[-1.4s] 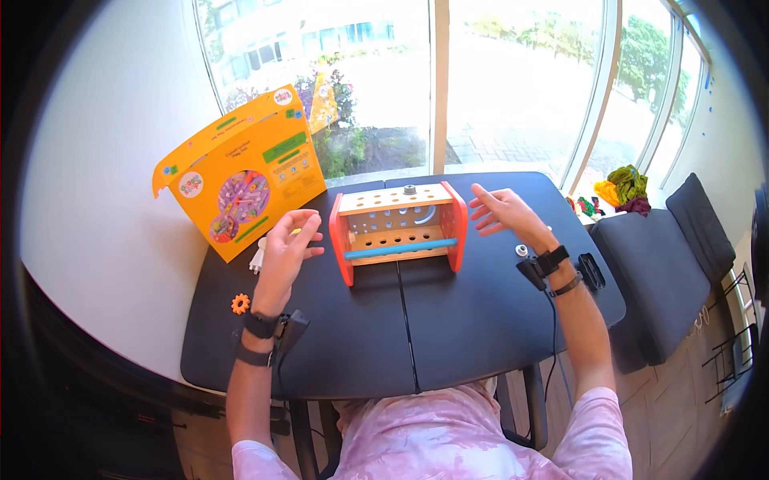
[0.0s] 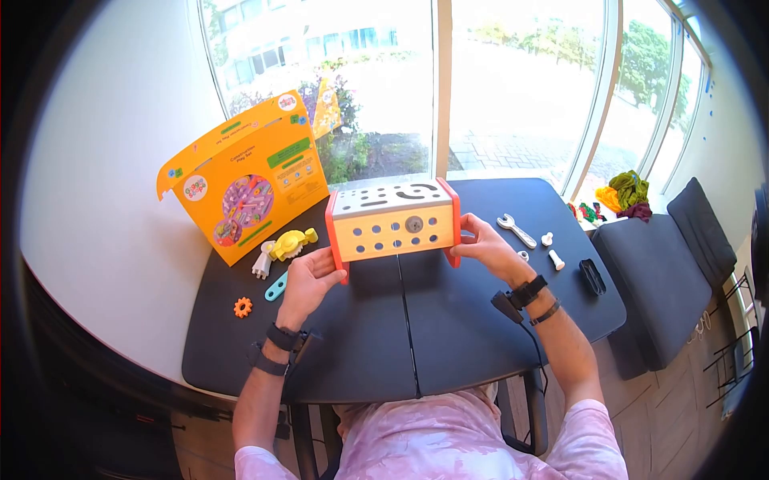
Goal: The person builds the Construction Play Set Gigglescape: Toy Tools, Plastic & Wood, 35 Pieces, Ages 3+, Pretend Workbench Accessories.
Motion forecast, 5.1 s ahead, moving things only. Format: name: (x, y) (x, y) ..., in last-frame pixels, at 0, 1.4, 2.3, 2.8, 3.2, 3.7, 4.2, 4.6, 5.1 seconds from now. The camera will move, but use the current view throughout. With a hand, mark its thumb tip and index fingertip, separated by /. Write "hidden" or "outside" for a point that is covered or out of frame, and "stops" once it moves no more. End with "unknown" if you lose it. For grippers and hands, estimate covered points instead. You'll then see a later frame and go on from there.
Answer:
orange toy gear: (243, 307) (243, 307) (243, 307) (246, 312) (272, 297) (374, 263) (381, 256) stops
long white toy bolt: (556, 259) hidden (525, 266) (503, 278) (486, 279) (431, 286) (386, 268) stops
left hand: (345, 272)/(341, 248) (319, 289)/(307, 257) (244, 310)/(236, 293) (250, 319)/(238, 305) (269, 294)/(265, 284) (364, 264)/(363, 254) (369, 261)/(370, 250) (353, 242)/(346, 228) (351, 238)/(350, 220)
right hand: (451, 251)/(451, 230) (517, 254)/(514, 243) (530, 281)/(527, 260) (526, 271)/(507, 270) (503, 281)/(488, 274) (439, 299)/(429, 289) (391, 284)/(384, 275) (386, 280)/(390, 253) (384, 272)/(386, 231)

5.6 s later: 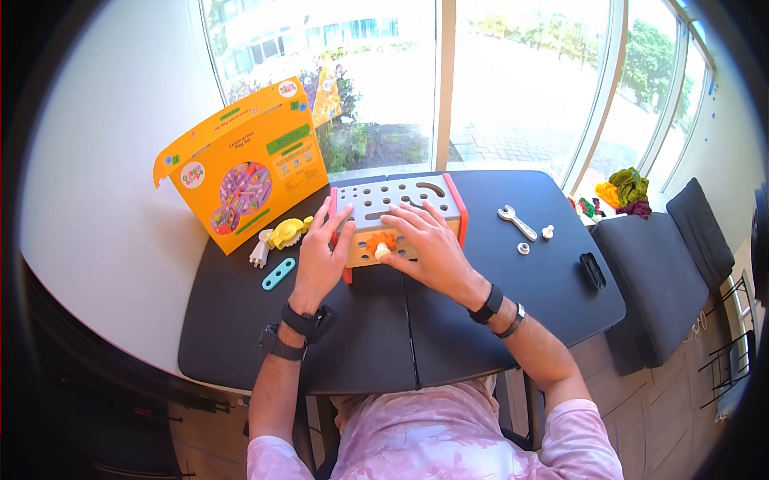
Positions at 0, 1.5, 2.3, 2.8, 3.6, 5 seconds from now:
short white toy bolt: (547, 232) (547, 232) (547, 234) (512, 197) (444, 198) (445, 200)
right hand: (386, 259)/(386, 219) (545, 217)/(540, 207) (552, 237)/(547, 234) (513, 199)/(511, 192) (444, 198)/(447, 193) (447, 204)/(448, 190)

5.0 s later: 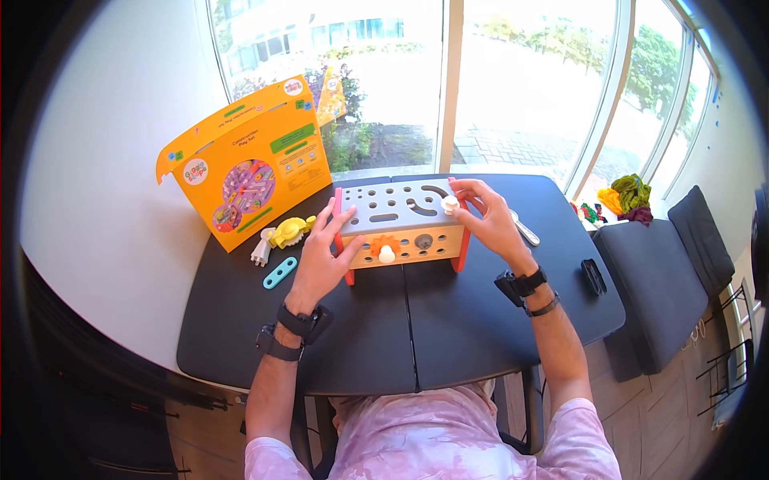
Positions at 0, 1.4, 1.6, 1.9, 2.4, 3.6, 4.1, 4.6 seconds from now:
yellow toy circular saw: (284, 236) (284, 236) (284, 236) (284, 236) (284, 236) (290, 158) (346, 165) (345, 171)
right hand: (451, 208)/(453, 194) (450, 211)/(457, 201) (450, 210)/(458, 199) (460, 210)/(469, 193) (463, 250)/(466, 232) stops

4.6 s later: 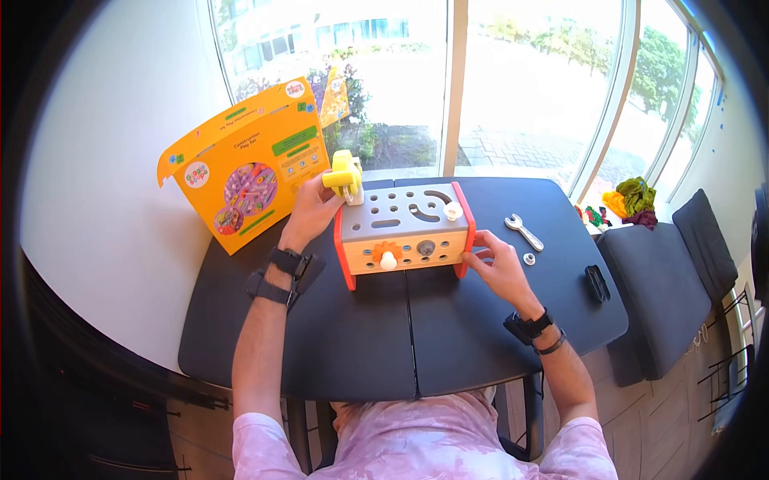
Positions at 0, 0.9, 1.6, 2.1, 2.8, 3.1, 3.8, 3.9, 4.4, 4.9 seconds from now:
wooden toy workbench with red ends: (404, 232) (404, 232) (409, 207) stops
yellow toy circular saw: (346, 176) (378, 160) stops
small white toy nut: (529, 258) (529, 258) (529, 258) (529, 258) (529, 258) (529, 258) (529, 258) (529, 258) (503, 262) (416, 255)
left hand: (347, 194)/(351, 177) (315, 222)/(325, 228) (382, 282)/(377, 255) (390, 281)/(394, 256) (390, 284)/(394, 258) (380, 281)/(381, 252) (321, 280)/(321, 253) (326, 281)/(326, 255) (328, 285)/(331, 261) (357, 311)/(364, 290)
right hand: (465, 254)/(468, 238) (465, 275)/(473, 234) (465, 225)/(464, 197) (462, 216)/(460, 186) (459, 218)/(459, 187) (462, 221)/(463, 186) (534, 237)/(527, 229) (533, 238)/(528, 232) (504, 263)/(506, 257) (426, 258)/(413, 258)

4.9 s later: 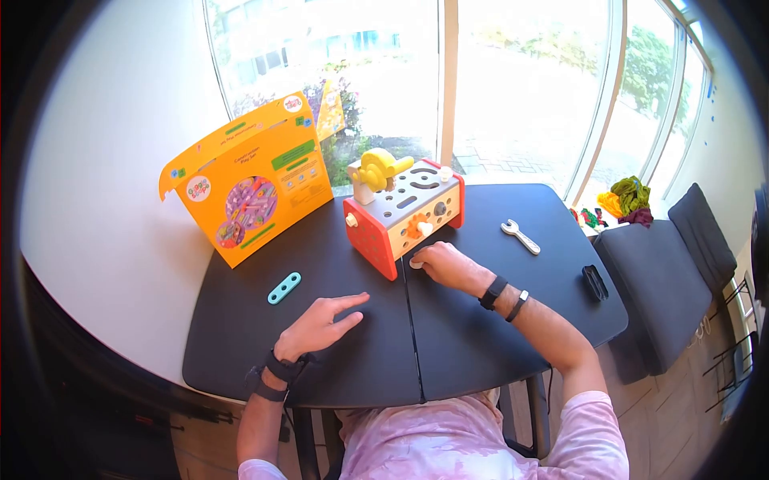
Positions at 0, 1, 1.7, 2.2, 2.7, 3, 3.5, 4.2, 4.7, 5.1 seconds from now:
white toy wrench: (520, 236) (519, 235) (500, 246) (461, 246) (433, 243) stops
left hand: (360, 318)/(366, 298) (392, 316)/(397, 283) unknown
right hand: (425, 265)/(413, 266) (528, 243)/(511, 239) (505, 244)/(504, 242) (485, 257)/(468, 246) (449, 262)/(444, 254) (440, 264)/(435, 256) (461, 239)/(456, 230) (469, 227)/(461, 209) (469, 226)/(469, 205) (478, 226)/(476, 204)

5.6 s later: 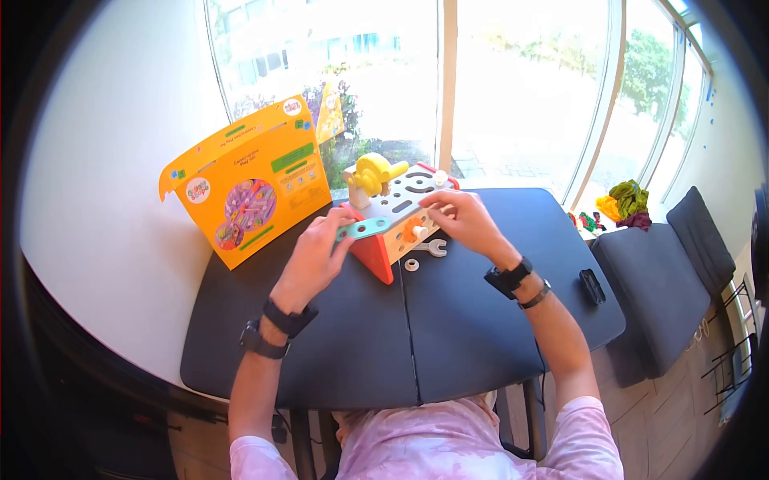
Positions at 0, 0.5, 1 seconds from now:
teal three-hole strip: (363, 228) (376, 217) (382, 213)
right hand: (431, 211)/(422, 204) (405, 221)/(400, 210) (407, 220)/(408, 210)

